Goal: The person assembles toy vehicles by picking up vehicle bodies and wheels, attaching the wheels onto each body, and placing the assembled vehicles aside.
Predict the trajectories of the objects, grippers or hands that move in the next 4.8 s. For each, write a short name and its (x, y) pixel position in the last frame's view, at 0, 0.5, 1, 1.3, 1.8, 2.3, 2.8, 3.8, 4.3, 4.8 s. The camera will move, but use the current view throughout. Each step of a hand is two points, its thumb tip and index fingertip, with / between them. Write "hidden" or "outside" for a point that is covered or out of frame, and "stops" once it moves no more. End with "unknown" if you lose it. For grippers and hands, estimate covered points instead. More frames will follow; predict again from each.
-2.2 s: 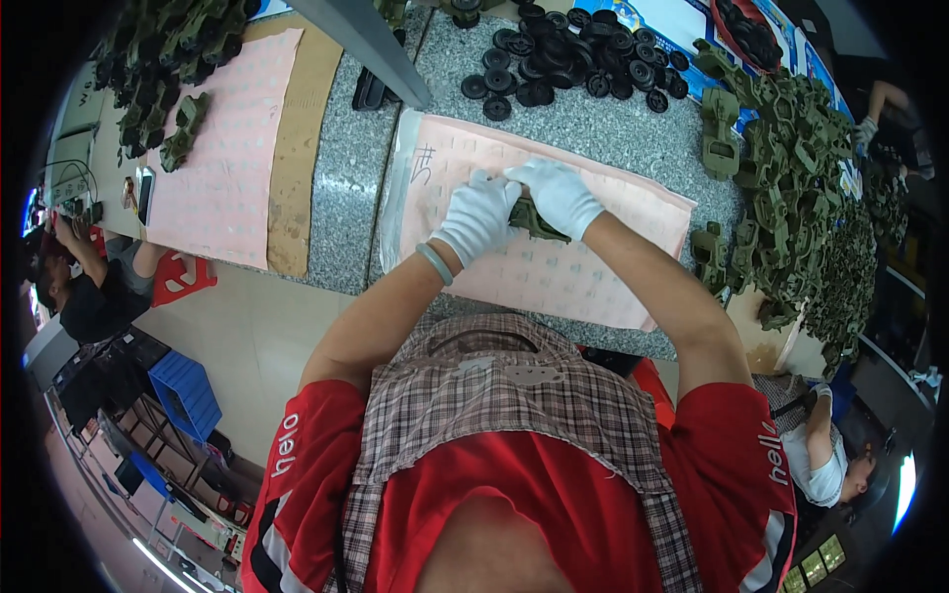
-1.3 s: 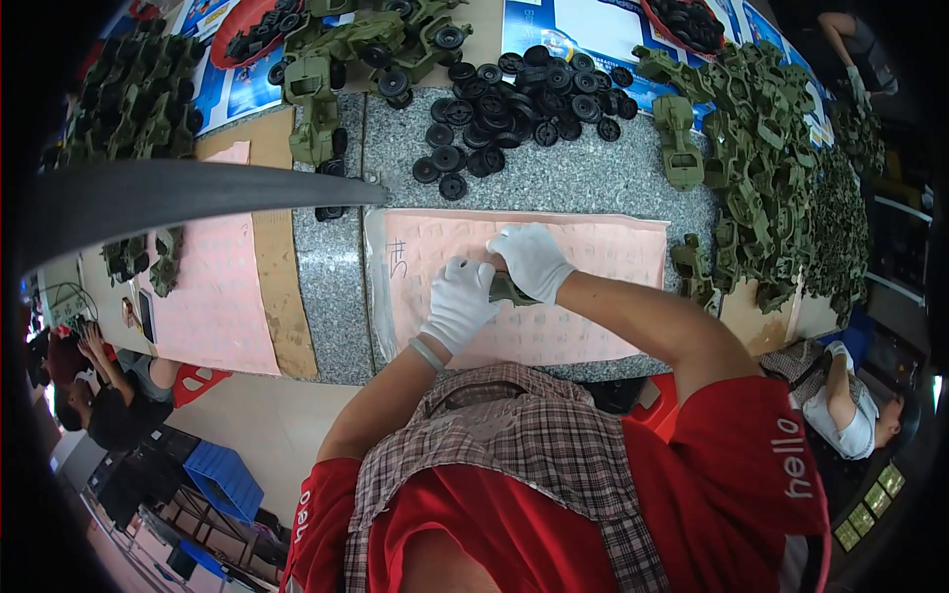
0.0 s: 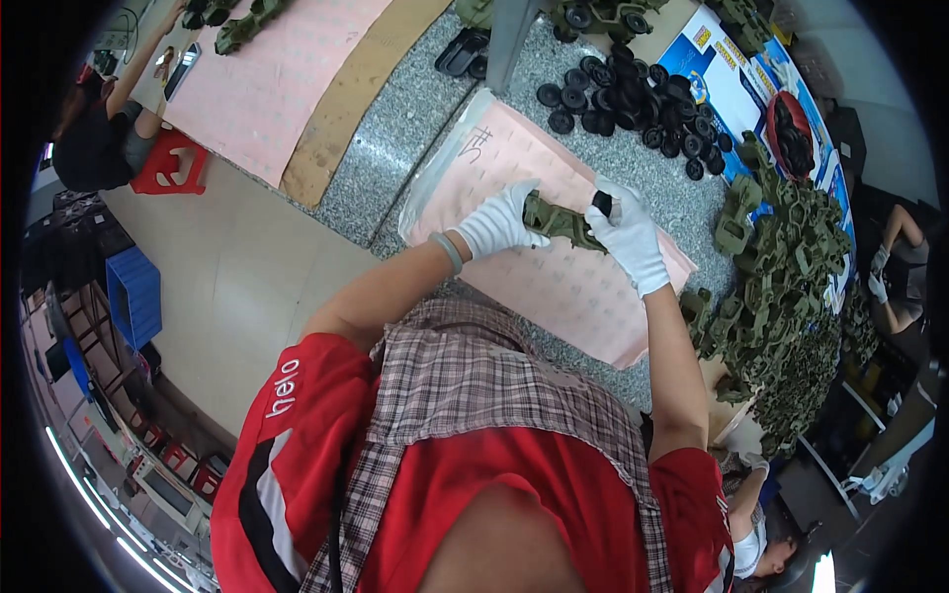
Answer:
olive green toy vehicle body: (556, 221) (557, 233) (553, 230) (558, 230) (550, 228) (556, 227) (574, 222) (539, 202) (535, 195) (548, 209)
black toy wheel: (602, 203) (541, 213) (543, 208) (543, 207) hidden hidden hidden hidden hidden hidden
black toy wheel: hidden hidden hidden hidden hidden hidden hidden hidden (618, 150) (599, 226)
left hand: (545, 241)/(536, 185) (553, 244)/(544, 208) (554, 246)/(542, 202) (553, 247)/(541, 203) (558, 243)/(547, 196) (564, 245)/(536, 202) (562, 239)/(534, 203) (491, 187)/(499, 212) (531, 214)/(526, 170) (527, 230)/(539, 190)
right hand: (592, 207)/(598, 180) (545, 225)/(536, 192) (534, 219)/(542, 193) (528, 217)/(550, 199) (525, 177)/(510, 165) (524, 182)/(520, 176) (520, 197)/(517, 187) (566, 130)/(581, 119) (622, 151)/(617, 138) (608, 235)/(617, 211)

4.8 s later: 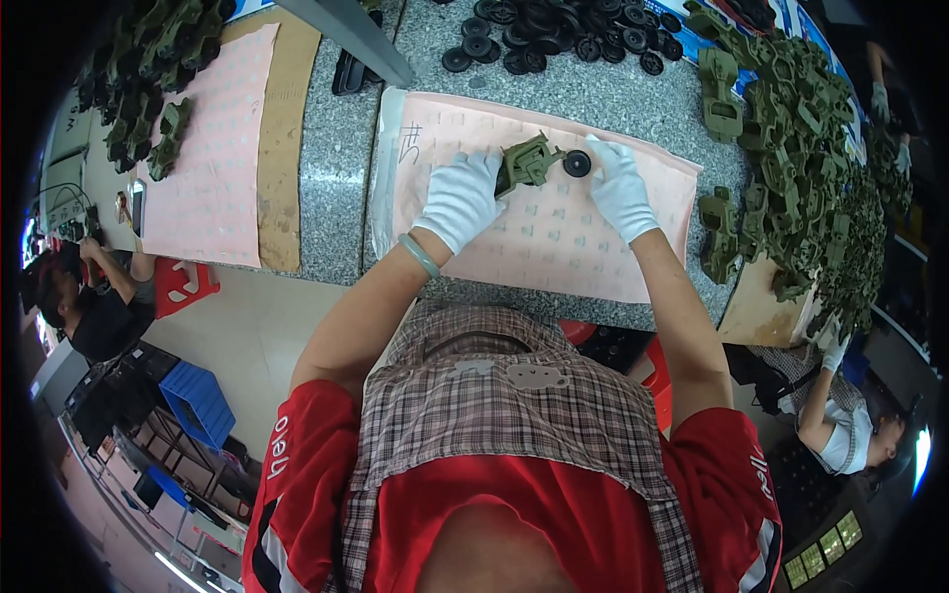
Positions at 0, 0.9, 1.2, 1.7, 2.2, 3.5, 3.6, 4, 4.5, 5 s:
olive green toy vehicle body: (512, 169) (517, 167) (520, 166) (511, 173) (501, 192) (522, 197) (524, 199) (529, 202) stops
black toy wheel: (577, 163) (549, 170) (547, 162) hidden hidden hidden hidden hidden hidden hidden
black toy wheel: hidden hidden hidden hidden hidden (612, 192) (612, 192) (612, 191) (575, 207) (576, 207)
left hand: (499, 199)/(493, 154) (498, 180)/(494, 172) (506, 192)/(492, 164) (508, 196)/(490, 171) (507, 203)/(484, 173) (503, 190)/(513, 161) (500, 198)/(504, 172) (505, 201)/(505, 177) (508, 189)/(508, 181) (509, 188)/(508, 182)
right hand: (590, 169)/(589, 140) (538, 187)/(545, 150) (542, 156)/(557, 136) (542, 129)/(539, 107) (497, 145)/(491, 126) (615, 177)/(618, 174) (622, 176)/(625, 170) (605, 203)/(610, 168) (579, 223)/(568, 186) (556, 218)/(580, 191)

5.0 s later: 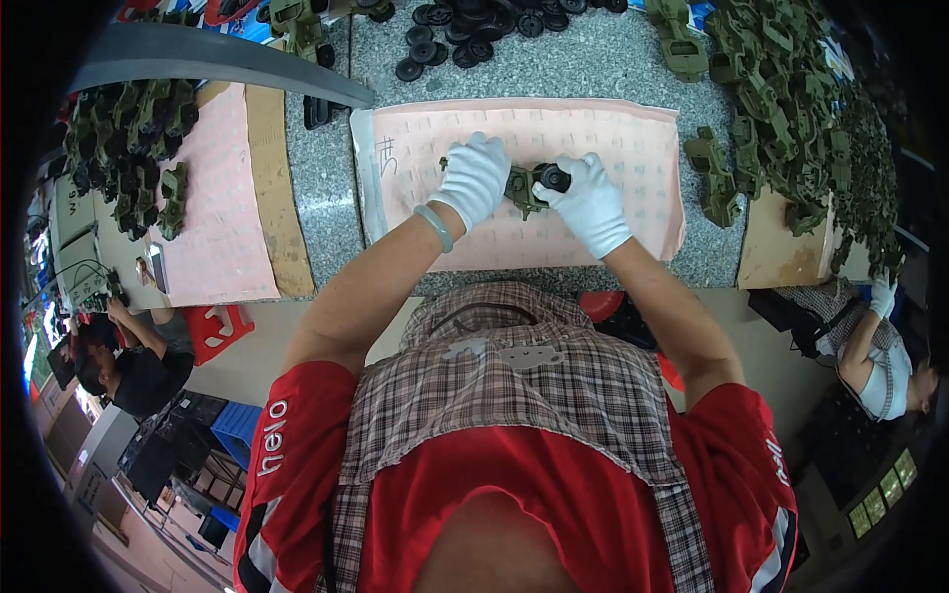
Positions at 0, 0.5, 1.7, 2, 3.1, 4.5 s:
olive green toy vehicle body: (515, 185) (517, 189) (480, 45) outside hidden hidden
olive green toy vehicle body: (712, 175) (712, 175) (712, 175) (712, 175) (522, 162) (524, 162)
left hand: (488, 177)/(486, 171) (493, 175)/(496, 163) (489, 82)/(464, 68) outside (544, 187)/(496, 139) (515, 182)/(500, 159)
right hand: (538, 195)/(557, 163) (520, 147)/(509, 132) (609, 106)/(607, 83) (662, 189)/(665, 168) (567, 171)/(560, 157) (579, 165)/(581, 137)

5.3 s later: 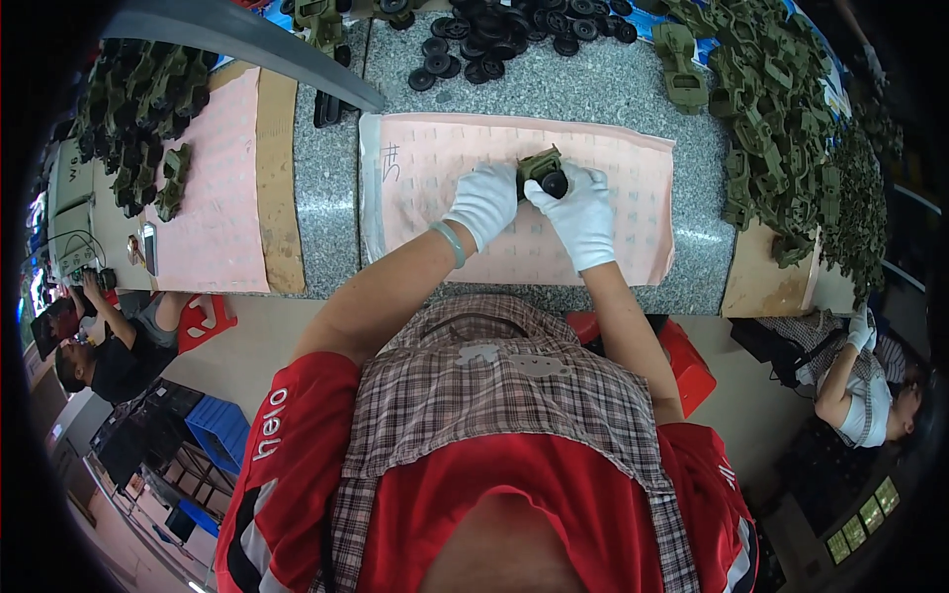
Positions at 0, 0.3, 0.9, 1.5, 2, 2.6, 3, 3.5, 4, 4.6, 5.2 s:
olive green toy vehicle body: (526, 176) (522, 187) hidden hidden (525, 184) (521, 190) (468, 172) (476, 177) (487, 187) (487, 190) (495, 191)
black toy wheel: (553, 184) hidden hidden hidden hidden hidden (449, 156) (444, 162) hidden hidden hidden
black toy wheel: hidden hidden hidden hidden hidden hidden hidden (576, 33) (544, 179) (521, 180) (530, 179)
left hand: (512, 196)/(499, 180) (518, 194)/(504, 179) (509, 207)/(496, 190) (506, 199)/(493, 173) (513, 203)/(499, 175) (513, 203)/(496, 185) (490, 190)/(472, 181) (496, 197)/(487, 196) (458, 181)/(469, 162) (468, 179)/(470, 170) (477, 180)/(477, 177)
right hand: (537, 186)/(569, 166) (529, 149)/(520, 124) (518, 142)/(524, 118) (501, 154)/(507, 153) (555, 121)/(559, 120) (516, 137)/(516, 125) (564, 77)/(564, 62) (577, 40)/(587, 20) (542, 192)/(532, 156) (522, 197)/(527, 168) (510, 139)/(512, 127)

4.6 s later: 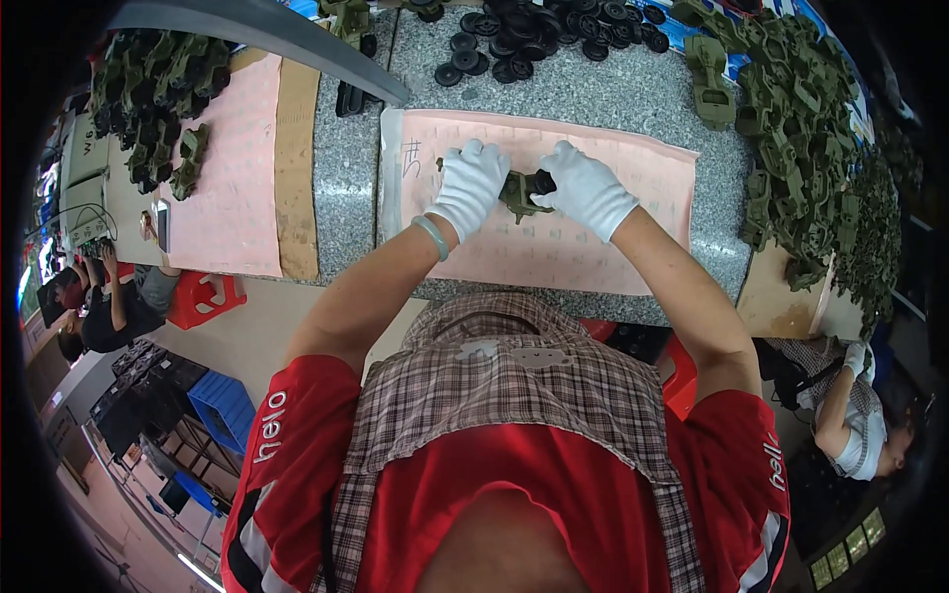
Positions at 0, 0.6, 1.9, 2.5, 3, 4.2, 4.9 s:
olive green toy vehicle body: (509, 190) (518, 192) (514, 202) (519, 204) (508, 198) (504, 166) (507, 160)
black toy wheel: hidden hidden hidden hidden (513, 69) (550, 167) (537, 166)
left hand: (490, 176)/(492, 168) (498, 179)/(498, 175) (505, 183)/(502, 181) (508, 185)/(507, 179) (510, 218)/(501, 187) (488, 189)/(476, 166) (492, 186)/(479, 164)
right hand: (543, 199)/(549, 170) (534, 140)/(538, 128) (540, 162)/(537, 163) (518, 175)/(520, 170) (515, 77)/(529, 64) (542, 180)/(546, 143) (523, 177)/(544, 143)

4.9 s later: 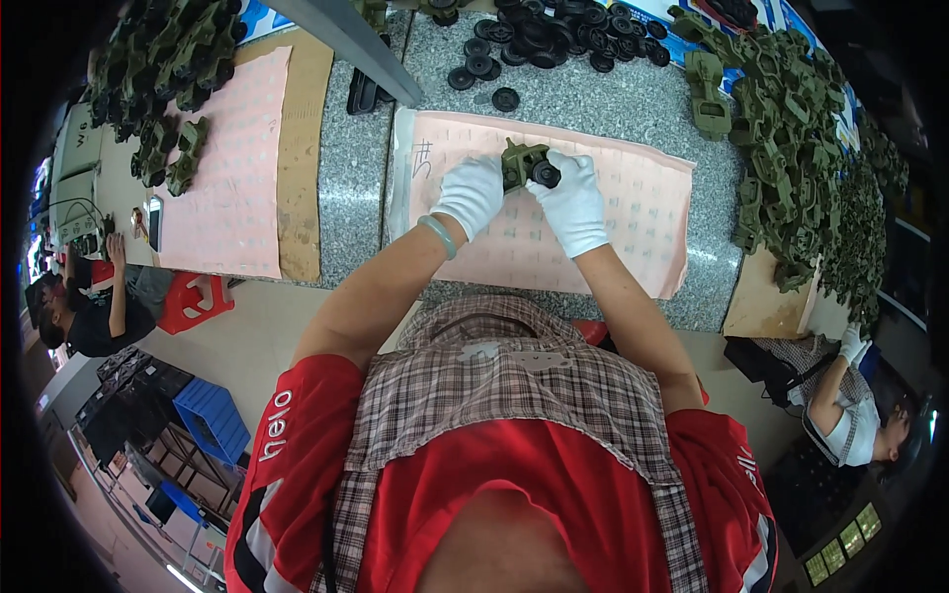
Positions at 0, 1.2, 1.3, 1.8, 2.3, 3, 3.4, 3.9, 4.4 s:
olive green toy vehicle body: (513, 168) hidden hidden (502, 165) (481, 172) (496, 175) (510, 181) stops
black toy wheel: (546, 173) hidden hidden (531, 159) (467, 135) hidden hidden hidden hidden
black toy wheel: (506, 99) (506, 99) (506, 99) (506, 99) (503, 100) (574, 193) (592, 196) (586, 193) (586, 178)
left hand: (497, 192)/(486, 170) (504, 199)/(493, 178) (497, 199)/(484, 179) (500, 191)/(479, 173) (509, 180)/(484, 171) (479, 180)/(481, 154) (502, 193)/(490, 156) stops
right hand: (532, 184)/(553, 151) (494, 178)/(477, 157) (503, 165)/(496, 141) (548, 118)/(548, 105) (517, 105)/(497, 89) (569, 210)/(567, 176) (594, 208)/(585, 178) (600, 214)/(608, 188) (585, 188)/(591, 172)

